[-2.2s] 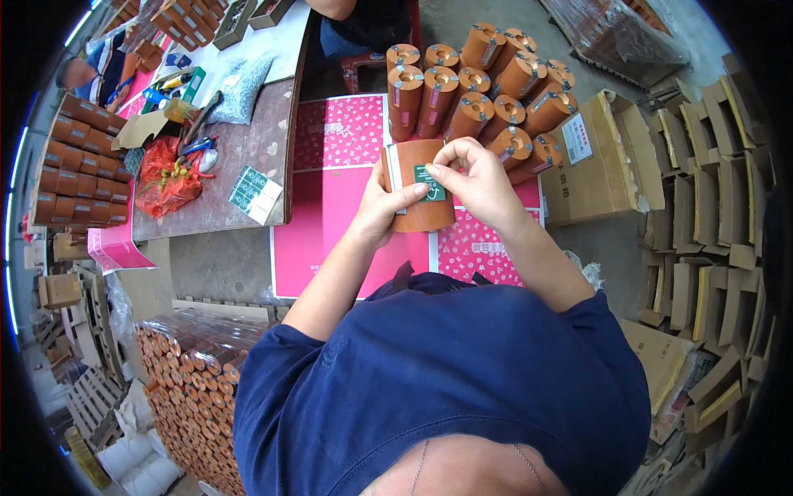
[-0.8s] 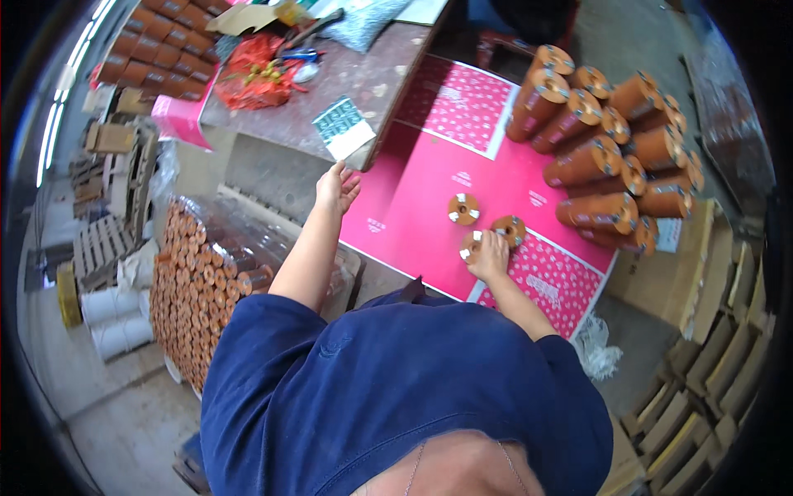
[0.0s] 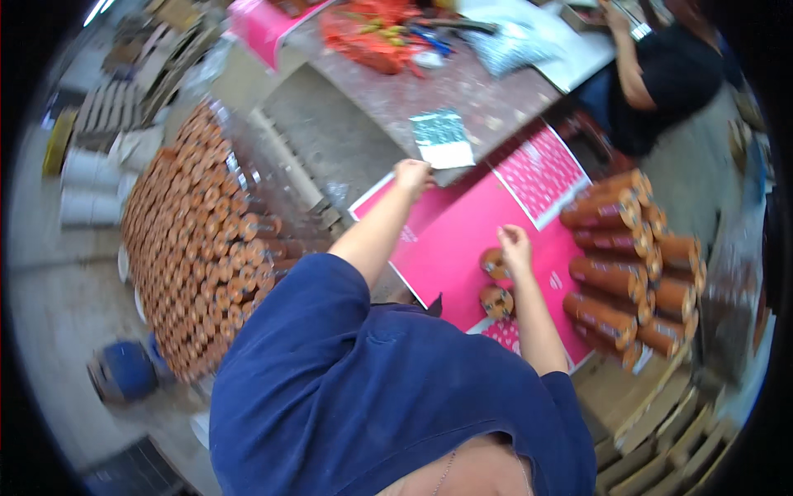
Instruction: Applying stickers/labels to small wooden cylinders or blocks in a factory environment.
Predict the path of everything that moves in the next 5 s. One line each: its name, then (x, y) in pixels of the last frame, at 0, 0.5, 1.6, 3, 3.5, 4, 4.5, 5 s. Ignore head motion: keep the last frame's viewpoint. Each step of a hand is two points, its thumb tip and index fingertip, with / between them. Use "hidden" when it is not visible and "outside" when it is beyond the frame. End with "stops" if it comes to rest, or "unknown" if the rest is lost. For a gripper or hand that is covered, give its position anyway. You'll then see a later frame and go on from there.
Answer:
orange wooden cylinder: (680, 245) (680, 245) (680, 245) (680, 245) (680, 245) (681, 246) (666, 272) (602, 333)
sheet of green stickers: (442, 139) (460, 188) hidden (441, 146) stops
green sticker: hidden hidden (530, 266) (570, 266) (619, 358) (590, 406) (633, 384) (607, 345)
left hand: (428, 167)/(425, 167) (439, 210)/(441, 198) (527, 264)/(524, 260) (569, 269)/(561, 276) (616, 350)/(628, 332) (669, 257)/(683, 224) (673, 235)/(672, 246) (608, 304)/(605, 300)
right hand: (495, 232)/(502, 228) (478, 199)/(496, 176) (537, 275)/(544, 267) (562, 294)/(576, 285) (621, 363)/(623, 365) (592, 411)/(594, 413) (635, 390)/(638, 392) (621, 341)/(619, 337)

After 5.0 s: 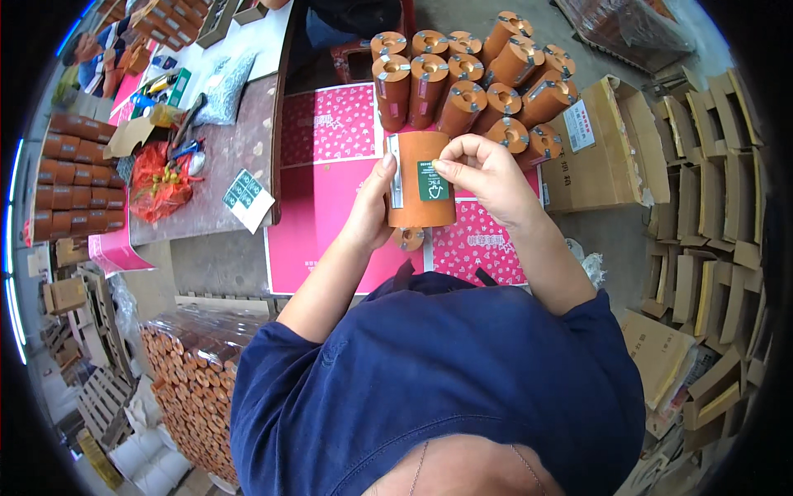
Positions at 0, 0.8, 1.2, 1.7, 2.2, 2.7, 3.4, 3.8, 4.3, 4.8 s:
orange wooden cylinder: (420, 180) (392, 205) (394, 209) (393, 214) (392, 224) (383, 231) (440, 237) stops
sheet of green stickers: (248, 201) (248, 201) (248, 201) (248, 201) (248, 201) (248, 201) (248, 201) (250, 203) (293, 201) (327, 185)
green sticker: (432, 181) (409, 199) (410, 202) (406, 206) (396, 219) (395, 256) hidden hidden hidden hidden
left hand: (393, 158)/(413, 152) (397, 212)/(382, 161) (400, 214)/(382, 164) (399, 216)/(384, 165) (348, 185)/(391, 177) (385, 224)/(375, 187) (258, 228)/(260, 234) (259, 222)/(259, 225) (296, 235)/(290, 221) (324, 212)/(311, 189)
right hand: (439, 164)/(439, 162) (413, 182)/(413, 180) (413, 186)/(414, 183) (412, 180)/(445, 129) (395, 214)/(405, 158) (398, 252)/(391, 184) (439, 251)/(454, 219) (449, 243)/(461, 211) (325, 199)/(327, 176) (354, 176)/(368, 125)

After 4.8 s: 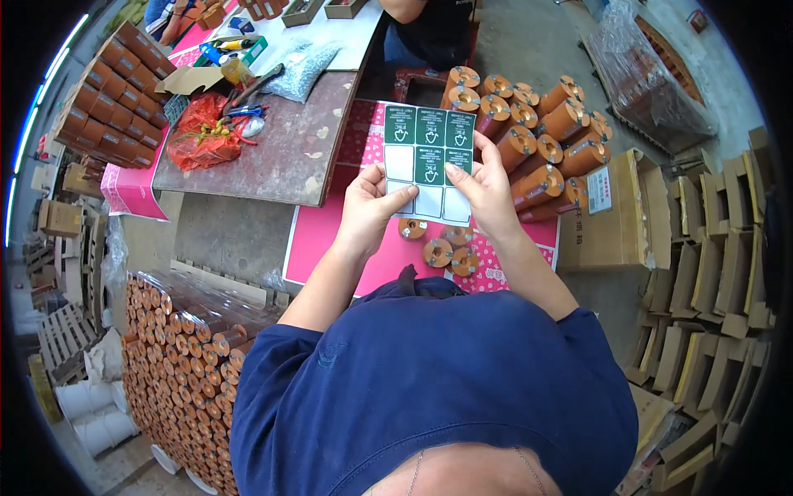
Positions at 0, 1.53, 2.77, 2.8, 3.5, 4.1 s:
orange wooden cylinder: (564, 120) (564, 120) (564, 120) (564, 120) (564, 119) (530, 164)
sheet of green stickers: (429, 164) (318, 158) (297, 176) stops
green sticker: (429, 165) (438, 175) (520, 196) (530, 196) (589, 249) (577, 211)
left hand: (413, 189)/(404, 167) (313, 159)/(300, 153) (517, 203)/(517, 199) (525, 199)/(525, 187) (561, 132)/(553, 105) (509, 139)/(522, 144)
right hand: (450, 165)/(467, 130) (458, 174)/(451, 174) (529, 199)/(532, 196) (539, 200)/(542, 198) (594, 255)/(596, 254) (587, 215)/(588, 215)

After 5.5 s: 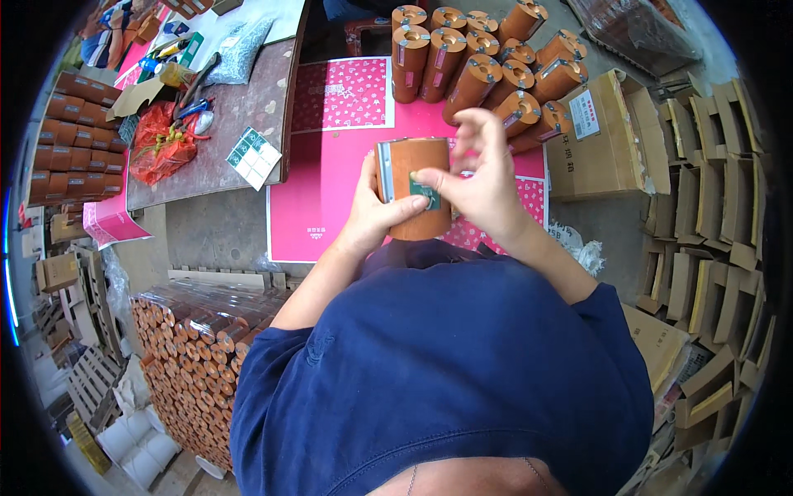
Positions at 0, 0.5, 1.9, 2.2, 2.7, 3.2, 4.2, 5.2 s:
orange wooden cylinder: (415, 188) (399, 200) (471, 193) stops
sheet of green stickers: (253, 157) (253, 157) (257, 155) (310, 166) (341, 159) (349, 148) (354, 154) (341, 140)
green sticker: (425, 191) (407, 222) hidden hidden hidden hidden hidden hidden
left hand: (424, 198)/(400, 149) (400, 198)/(384, 161) (261, 176)/(260, 181) (297, 179)/(286, 183) (354, 188)/(349, 166) (368, 174)/(365, 156) (367, 166)/(361, 151) (346, 162)/(344, 145)
right hand: (423, 170)/(449, 134) (397, 227)/(410, 143) (472, 190)/(478, 180) (363, 163)/(368, 153) (380, 157)/(382, 132) (393, 174)/(398, 161) (397, 159)/(395, 157) (376, 142)/(382, 142)

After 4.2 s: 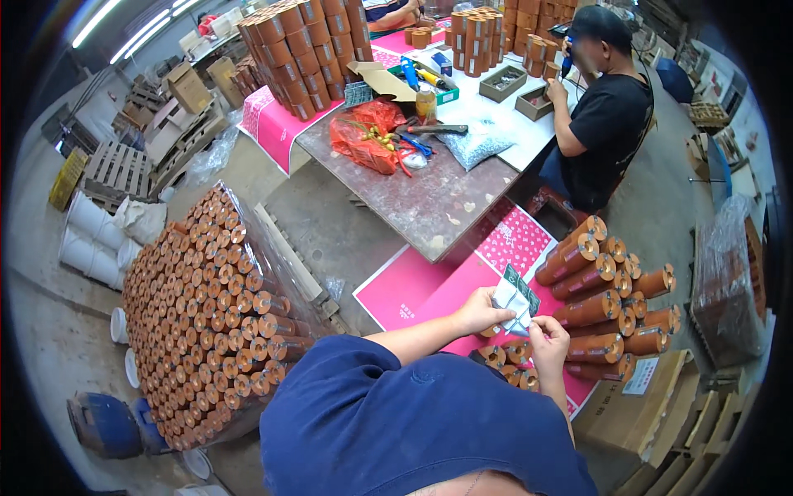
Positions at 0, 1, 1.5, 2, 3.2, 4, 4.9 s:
orange wooden cylinder: (647, 340) (647, 340) (647, 340) (647, 340) (655, 339) (619, 361) (562, 346)
sheet of green stickers: (514, 301) (517, 287) (454, 218) (432, 221) stops
green sticker: hidden (529, 307) (581, 311) (560, 315) (625, 430) (627, 400) (564, 348)
left hand: (514, 314)/(518, 303) (509, 302)/(515, 291) (451, 228)/(451, 221) (509, 263)/(506, 266) (640, 351)/(653, 312) (619, 333)/(621, 347) (563, 349)/(558, 314)
right hand: (534, 327)/(533, 324) (536, 308)/(538, 310) (587, 318)/(582, 316) (562, 320)/(565, 320) (628, 434)/(629, 434) (632, 407)/(635, 401) (575, 343)/(574, 343)

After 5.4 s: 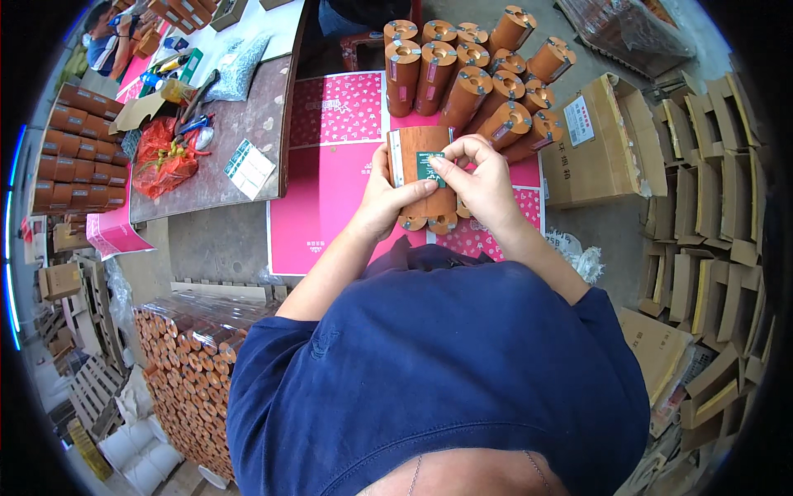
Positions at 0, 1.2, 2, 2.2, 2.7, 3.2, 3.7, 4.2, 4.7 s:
orange wooden cylinder: (423, 171) (430, 179) (437, 196) (461, 193) (473, 231) (468, 221) (466, 229) (465, 237) (463, 231)
green sticker: (431, 170) (429, 177) (442, 217) (460, 212) hidden hidden hidden hidden hidden
left hand: (433, 184)/(401, 143) (413, 152)/(421, 140) (443, 204)/(426, 152) (402, 175)/(382, 150) (367, 220)/(350, 207) (405, 224)/(413, 189) (417, 221)/(428, 193) (424, 209)/(424, 188) (422, 221)/(422, 184)
right hand: (432, 162)/(448, 156) (428, 192)/(456, 129) (448, 193)/(440, 146) (465, 206)/(476, 160) (463, 250)/(481, 222) (460, 242)/(461, 212) (465, 240)/(446, 229) (470, 227)/(447, 221) (467, 227)/(447, 223)

